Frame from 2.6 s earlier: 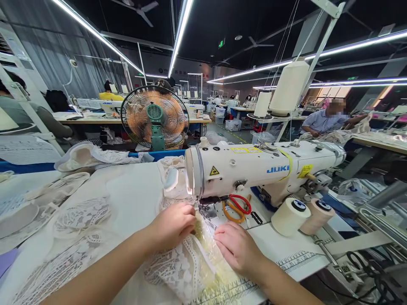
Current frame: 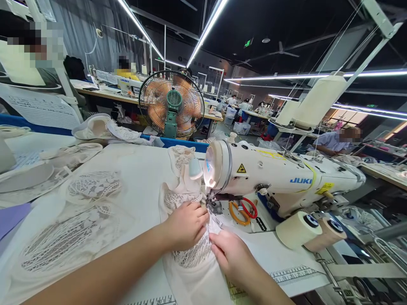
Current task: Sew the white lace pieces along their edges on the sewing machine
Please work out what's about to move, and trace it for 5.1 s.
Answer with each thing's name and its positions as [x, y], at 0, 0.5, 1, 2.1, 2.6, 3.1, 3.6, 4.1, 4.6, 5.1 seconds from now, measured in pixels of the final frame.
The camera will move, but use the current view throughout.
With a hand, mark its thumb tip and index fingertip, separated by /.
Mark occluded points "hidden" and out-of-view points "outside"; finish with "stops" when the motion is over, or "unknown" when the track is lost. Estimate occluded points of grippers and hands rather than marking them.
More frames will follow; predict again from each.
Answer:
white lace bra piece: [189, 240] [190, 239] [190, 235] [198, 226] [195, 216] [194, 205] [195, 197] [194, 187] [191, 185] [190, 180]
left hand: [204, 228]/[206, 224] [208, 233]/[208, 224] [209, 228]/[210, 216] [193, 236]/[201, 226] [185, 240]/[193, 207] [182, 218]/[191, 192] [186, 207]/[190, 187] [208, 216]/[210, 215] [206, 251]/[212, 244] [207, 235]/[214, 235]
right hand: [215, 246]/[210, 250] [215, 248]/[210, 251] [217, 239]/[212, 243] [229, 257]/[216, 250] [225, 246]/[212, 233] [226, 247]/[210, 217] [236, 262]/[226, 256] [243, 274]/[232, 272] [231, 258]/[223, 254] [225, 243]/[218, 238]

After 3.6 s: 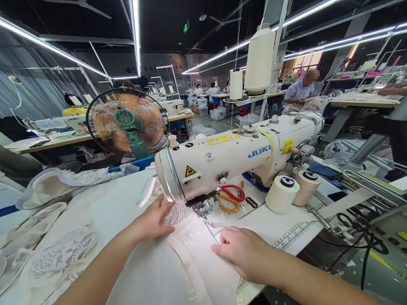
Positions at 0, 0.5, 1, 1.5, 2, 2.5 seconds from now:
white lace bra piece: [176, 213] [169, 206] [167, 204] [165, 200] [162, 194] [159, 188]
left hand: [171, 227]/[173, 203] [189, 230]/[195, 226] [203, 264]/[207, 252] [198, 247]/[206, 243] [193, 236]/[201, 229] [186, 223]/[192, 217]
right hand: [234, 259]/[223, 257] [245, 267]/[234, 270] [230, 256]/[222, 256] [220, 244]/[214, 242] [226, 249]/[203, 224] [221, 249]/[205, 233]

